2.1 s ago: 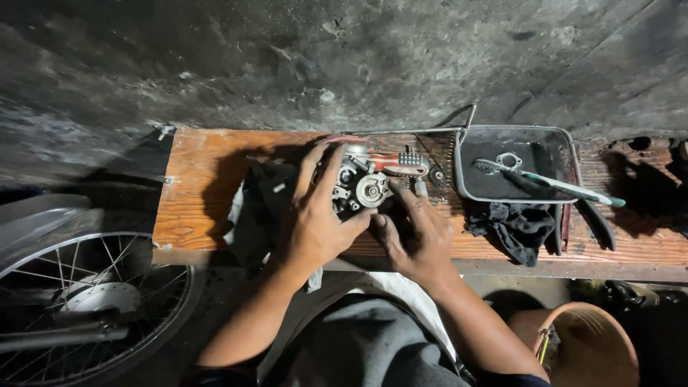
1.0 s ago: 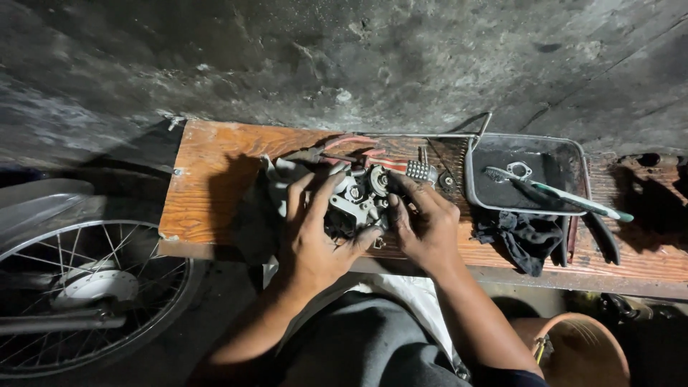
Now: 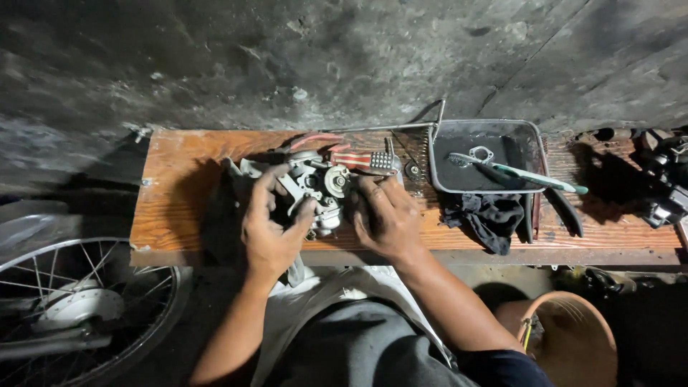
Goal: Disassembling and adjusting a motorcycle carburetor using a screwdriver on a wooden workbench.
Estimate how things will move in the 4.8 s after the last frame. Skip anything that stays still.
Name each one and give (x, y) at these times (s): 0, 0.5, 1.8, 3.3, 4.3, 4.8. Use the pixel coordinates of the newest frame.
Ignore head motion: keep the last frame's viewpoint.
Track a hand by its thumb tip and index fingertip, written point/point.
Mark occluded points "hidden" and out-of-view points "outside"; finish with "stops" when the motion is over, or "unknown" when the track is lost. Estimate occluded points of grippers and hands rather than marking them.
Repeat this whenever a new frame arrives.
metal motorcycle carburetor: (315, 193) (312, 182) (339, 192) (316, 179) (312, 176) (309, 185)
stars-and-stripes handled screwdriver: (362, 160) (362, 160) (362, 160) (362, 160) (358, 163) (435, 139)
light gray rag: (237, 206) (251, 245) (251, 245) (251, 245) (234, 205) (232, 168)
left hand: (310, 203)/(284, 170) (316, 193)/(302, 194) (410, 150)/(415, 131) (292, 150)/(305, 137) (316, 186)/(293, 145) (296, 187)/(321, 143)
right hand: (360, 206)/(359, 184) (357, 197)/(355, 184) (479, 220)/(470, 200) (390, 180)/(390, 145) (380, 185)/(379, 147) (469, 133)/(485, 113)

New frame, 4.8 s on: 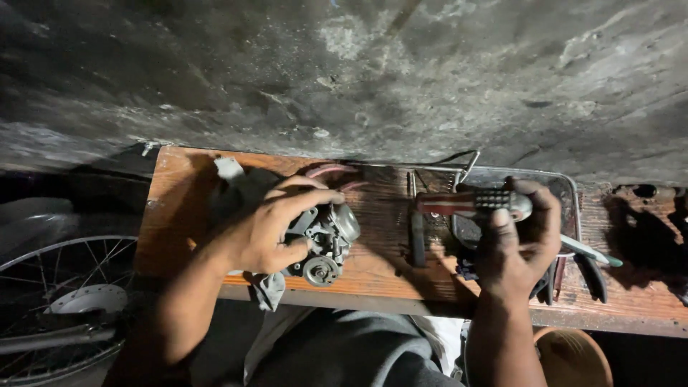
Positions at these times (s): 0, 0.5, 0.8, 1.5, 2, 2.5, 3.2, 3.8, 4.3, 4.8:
metal motorcycle carburetor: (324, 240) (332, 234) (332, 233) (333, 230) (332, 232) (330, 228) (328, 234) stops
stars-and-stripes handled screwdriver: (464, 203) (442, 199) (444, 199) (437, 200) (436, 205) (435, 204) (434, 206) (435, 206) (435, 205) (439, 210)
light gray rag: (242, 204) (246, 190) stops
left hand: (310, 247)/(340, 197) (347, 256)/(344, 198) (341, 256)/(344, 202) (343, 254)/(346, 203) (343, 248)/(347, 205) (346, 241)/(347, 206) (343, 246)/(343, 210) (349, 244)/(345, 210) (344, 245)/(342, 211) (343, 246)/(343, 210)
right hand: (506, 211)/(526, 186) (486, 197)/(488, 175) (488, 195)/(487, 173) (484, 196)/(482, 175) (474, 197)/(455, 194) (456, 207)/(457, 195) (474, 205)/(466, 178) (463, 204)/(477, 169) (463, 209)/(479, 175) (462, 223)/(485, 183)

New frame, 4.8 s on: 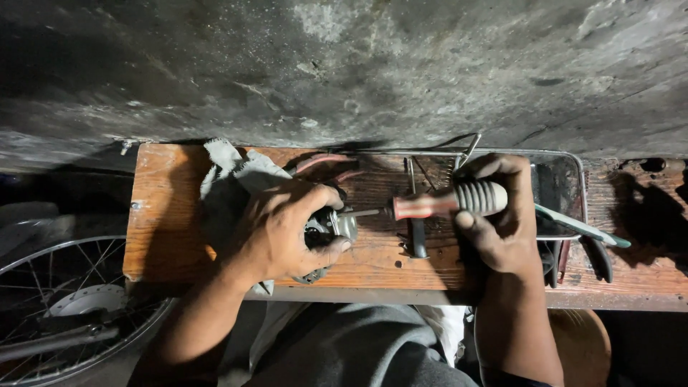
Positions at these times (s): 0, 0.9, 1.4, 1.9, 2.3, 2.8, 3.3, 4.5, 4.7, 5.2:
stars-and-stripes handled screwdriver: (441, 202) (438, 201) (440, 200) (442, 205) (472, 207) (442, 211) stops
left hand: (340, 246)/(339, 207) (341, 246)/(339, 210) (342, 245)/(340, 208) (341, 247)/(339, 211) (344, 242)/(340, 205) (346, 239)/(345, 205) (345, 239)/(343, 205) (347, 258)/(324, 194) (348, 256)/(321, 188) (349, 255)/(319, 189)
right hand: (466, 215)/(489, 170) (485, 209)/(495, 164) (480, 209)/(489, 165) (464, 222)/(485, 173) (498, 222)/(507, 190) (458, 220)/(466, 192) (455, 224)/(463, 195) (448, 205)/(459, 197) stops

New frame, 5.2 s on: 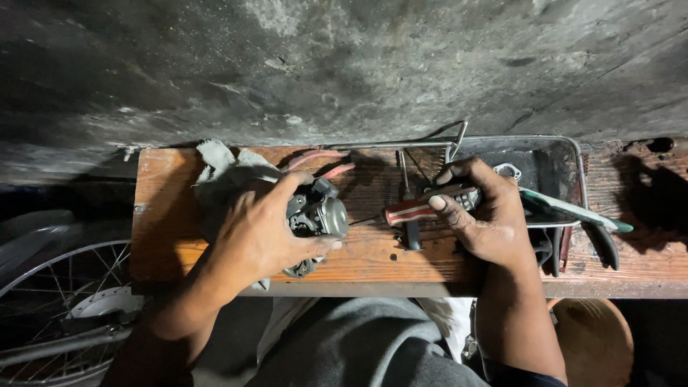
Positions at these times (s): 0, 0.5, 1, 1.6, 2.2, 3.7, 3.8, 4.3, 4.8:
left hand: (337, 249)/(307, 185) (335, 245)/(320, 172) (340, 246)/(315, 165) (343, 238)/(314, 161) (343, 235)/(311, 163) (336, 232)/(327, 185) (335, 233)/(328, 188) (333, 237)/(325, 192) (334, 237)/(325, 193)
right hand: (434, 196)/(445, 187) (434, 196)/(443, 185) (434, 195)/(443, 186) (433, 194)/(442, 185) (434, 195)/(443, 186) (451, 225)/(454, 184) (450, 231)/(448, 181) (433, 228)/(452, 176) (442, 229)/(458, 171)

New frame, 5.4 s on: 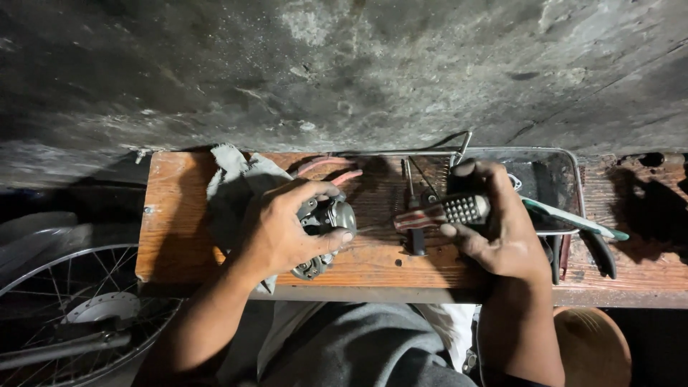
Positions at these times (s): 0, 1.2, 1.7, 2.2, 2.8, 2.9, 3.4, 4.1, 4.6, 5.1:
right hand: (456, 215)/(464, 175) (455, 206)/(452, 182) (448, 234)/(471, 169) (449, 244)/(464, 191) (444, 244)/(464, 185) (447, 223)/(471, 167) (448, 233)/(471, 168) (449, 211)/(462, 168) (451, 220)/(465, 179) (453, 221)/(471, 179)

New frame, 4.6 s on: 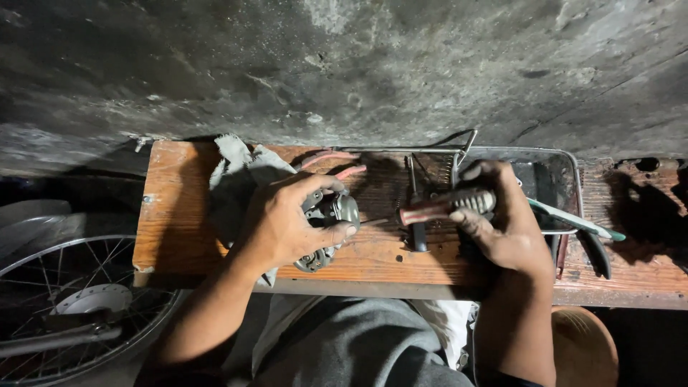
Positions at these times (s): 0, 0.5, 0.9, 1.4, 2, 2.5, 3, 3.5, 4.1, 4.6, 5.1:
stars-and-stripes handled screwdriver: (440, 209) (439, 207) (439, 205) (439, 204) (439, 205) (440, 205) (443, 207) (444, 214) (457, 210) (474, 212) (478, 205)
small metal screw: hidden hidden hidden hidden hidden hidden hidden hidden (373, 220) (389, 229) (389, 229)
right hand: (455, 215)/(470, 174) (457, 216)/(476, 175) (467, 199)/(468, 167) (458, 215)/(467, 185) (462, 198)/(472, 169) (465, 203)/(470, 168) (454, 213)/(475, 167) (451, 228)/(476, 181) (462, 213)/(481, 186) (477, 201)/(497, 188) (487, 189)/(513, 179)

